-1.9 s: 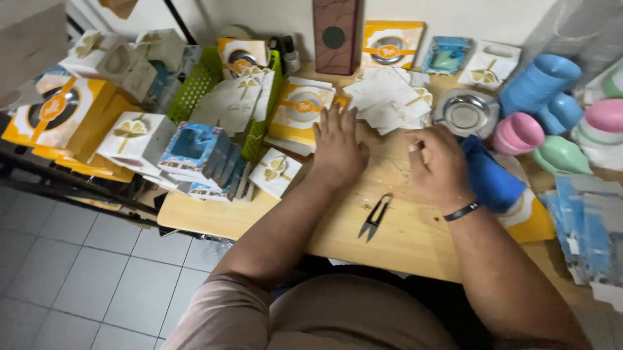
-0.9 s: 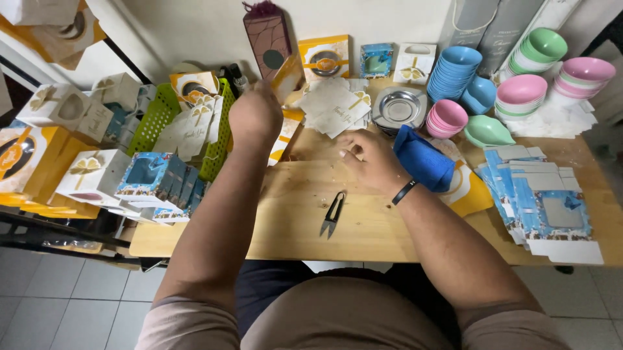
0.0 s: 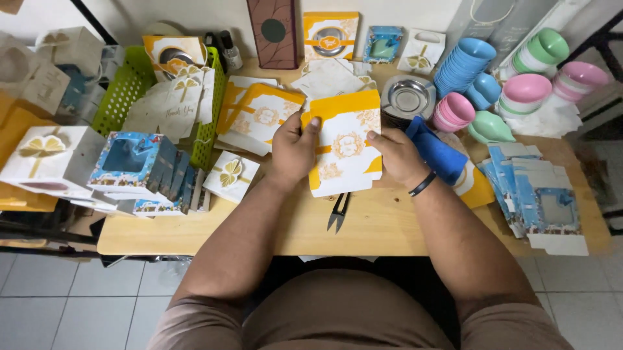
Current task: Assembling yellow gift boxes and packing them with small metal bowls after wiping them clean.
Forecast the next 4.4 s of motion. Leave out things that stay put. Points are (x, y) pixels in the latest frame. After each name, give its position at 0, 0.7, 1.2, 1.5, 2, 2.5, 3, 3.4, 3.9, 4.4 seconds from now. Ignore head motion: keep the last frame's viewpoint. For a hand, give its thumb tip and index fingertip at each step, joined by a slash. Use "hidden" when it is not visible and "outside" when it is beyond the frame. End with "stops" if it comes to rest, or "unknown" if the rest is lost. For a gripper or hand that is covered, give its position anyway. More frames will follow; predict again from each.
yellow and white gift box: (345, 143) (355, 109) (366, 100) (337, 102) (350, 118) (352, 120) (361, 123) (358, 128) (356, 125) (340, 117)
left hand: (311, 119)/(316, 123) (317, 121)/(319, 122) (336, 132)/(307, 100) (361, 156)/(357, 130) (333, 121)/(338, 121) (326, 122)/(327, 113) (327, 127)/(333, 125) (323, 126)/(329, 136) (330, 125)/(336, 117) (310, 118)/(322, 117)
right hand: (359, 133)/(359, 147) (365, 123)/(363, 124) (381, 120)/(376, 113) (349, 159)/(339, 122) (386, 119)/(376, 115) (385, 117)/(377, 128) (381, 113)/(371, 113) (384, 109)/(372, 126) (375, 122)/(391, 94) (376, 132)/(385, 88)

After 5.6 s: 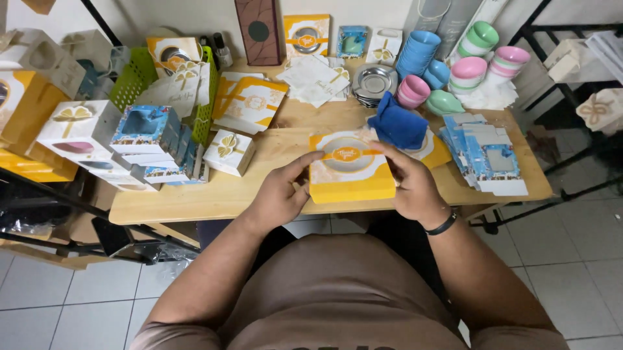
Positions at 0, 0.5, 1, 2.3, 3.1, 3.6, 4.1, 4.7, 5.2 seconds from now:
yellow and white gift box: (350, 167) (331, 178) (335, 183) (341, 216) (335, 240) (338, 207) (315, 177) (305, 180) (297, 153)
left hand: (317, 185)/(320, 153) (311, 165)/(307, 150) (313, 164)/(303, 152) (308, 177)/(314, 188) (313, 202)/(312, 211) (310, 174)/(312, 176) (293, 149)/(296, 133) (297, 149)/(300, 134) (273, 131)/(275, 117)
right hand: (374, 184)/(373, 142) (362, 165)/(351, 149) (361, 168)/(358, 147) (365, 191)/(353, 181) (355, 216)/(375, 217) (356, 193)/(360, 181) (342, 169)/(338, 161) (338, 181)/(335, 173) (328, 176)/(319, 156)

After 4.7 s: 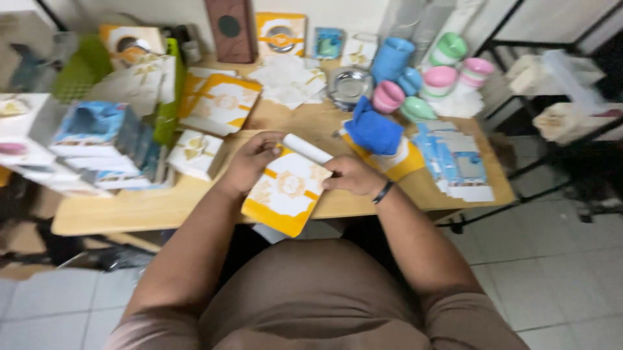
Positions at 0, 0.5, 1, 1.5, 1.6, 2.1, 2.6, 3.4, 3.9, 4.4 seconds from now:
yellow and white gift box: (288, 185) (280, 156) (288, 166) (301, 182) (297, 184) (297, 184) (301, 191) (302, 188) (298, 191) (303, 176)
left hand: (280, 152)/(283, 136) (255, 133)/(258, 118) (264, 139)/(263, 124) (284, 150)/(285, 134) (287, 153)/(287, 138) (285, 153)/(289, 139) (289, 158)/(296, 151) (288, 153)/(301, 145) (286, 154)/(299, 146) (284, 147)/(286, 125)
right hand: (322, 185)/(319, 178) (312, 180)/(304, 160) (331, 135)/(328, 126) (338, 150)/(329, 142) (334, 153)/(323, 153) (326, 161)/(325, 165) (331, 166)/(329, 169) (332, 171)/(326, 175) (329, 182)/(328, 183) (334, 172)/(335, 164)

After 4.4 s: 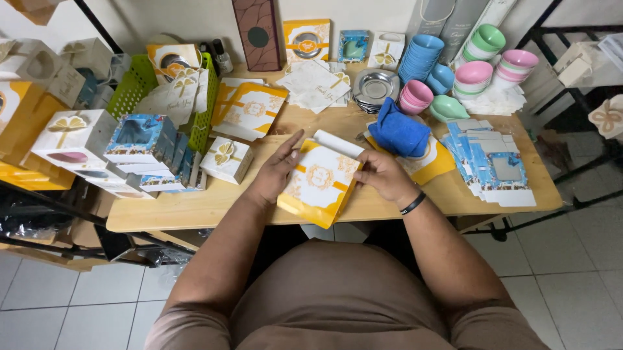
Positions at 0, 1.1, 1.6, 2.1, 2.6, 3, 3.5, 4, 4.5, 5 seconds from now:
yellow and white gift box: (320, 179) (333, 106) (339, 121) (337, 177) (352, 204) (344, 198) (345, 201) (340, 187) (341, 198) (344, 205)
left hand: (299, 151)/(303, 130) (322, 149)/(350, 84) (351, 162)/(322, 93) (322, 174)/(320, 136) (322, 185)/(330, 179) (316, 168)/(319, 158) (318, 172)/(324, 169) (312, 166)/(316, 156) (317, 166)/(326, 156) (323, 167)/(331, 163)
right hand: (352, 175)/(353, 167) (367, 137)/(358, 140) (365, 131)/(367, 131) (368, 157)/(365, 138) (367, 166)/(353, 149) (367, 168)/(357, 153) (367, 170)/(356, 154) (366, 166)/(379, 130) (370, 158)/(361, 156) (365, 166)/(360, 157)

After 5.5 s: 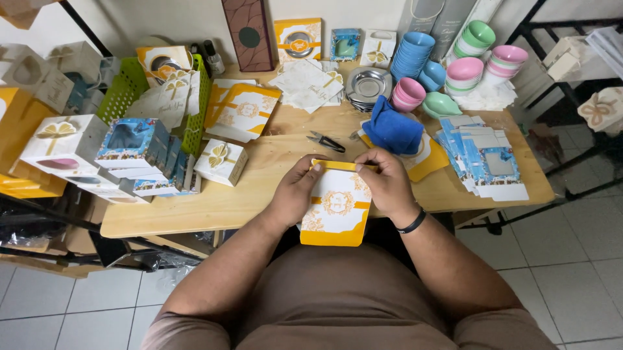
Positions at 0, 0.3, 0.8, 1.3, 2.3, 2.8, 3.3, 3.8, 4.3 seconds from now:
yellow and white gift box: (337, 203) (335, 211) (330, 165) (331, 162) (328, 155) (327, 143) (328, 154) (328, 155) (331, 163)
left hand: (318, 168)/(332, 161) (318, 175)/(333, 168) (355, 200)/(311, 136) (352, 191)/(324, 134) (340, 187)/(333, 125) (318, 120)/(318, 106) (321, 129)/(322, 117) (320, 128)/(322, 115) (322, 131)/(327, 116)
right hand: (359, 169)/(356, 163) (349, 179)/(348, 174) (357, 152)/(364, 154) (356, 152)/(352, 144) (346, 134)/(348, 130) (333, 109)/(330, 102) (332, 122)/(328, 115) (331, 120)/(330, 115) (331, 124)/(333, 122)

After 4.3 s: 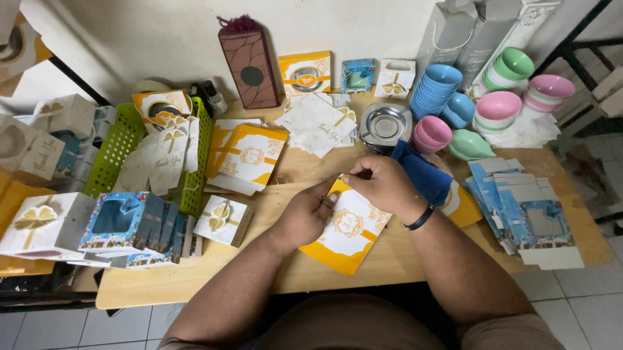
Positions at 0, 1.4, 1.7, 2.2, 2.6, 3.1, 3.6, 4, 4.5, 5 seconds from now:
yellow and white gift box: (348, 225) (342, 196) (341, 196) (336, 190) (336, 194) (325, 192) (327, 195) (324, 196) (321, 183) (317, 178)
left hand: (336, 192)/(341, 171) (353, 234)/(338, 164) (355, 234)/(338, 165) (353, 224)/(322, 156) (355, 218)/(323, 153) (341, 207)/(313, 151) (340, 206)/(327, 157) (343, 213)/(328, 168) (340, 203)/(320, 158) (342, 196)/(315, 154)
right hand: (345, 178)/(348, 174) (351, 159)/(352, 156) (346, 163)/(348, 158) (346, 169)/(330, 154) (354, 163)/(348, 166) (347, 176)/(341, 174) (348, 177)/(341, 176) (343, 188)/(340, 187) (350, 177)/(332, 175) (342, 179)/(326, 165)

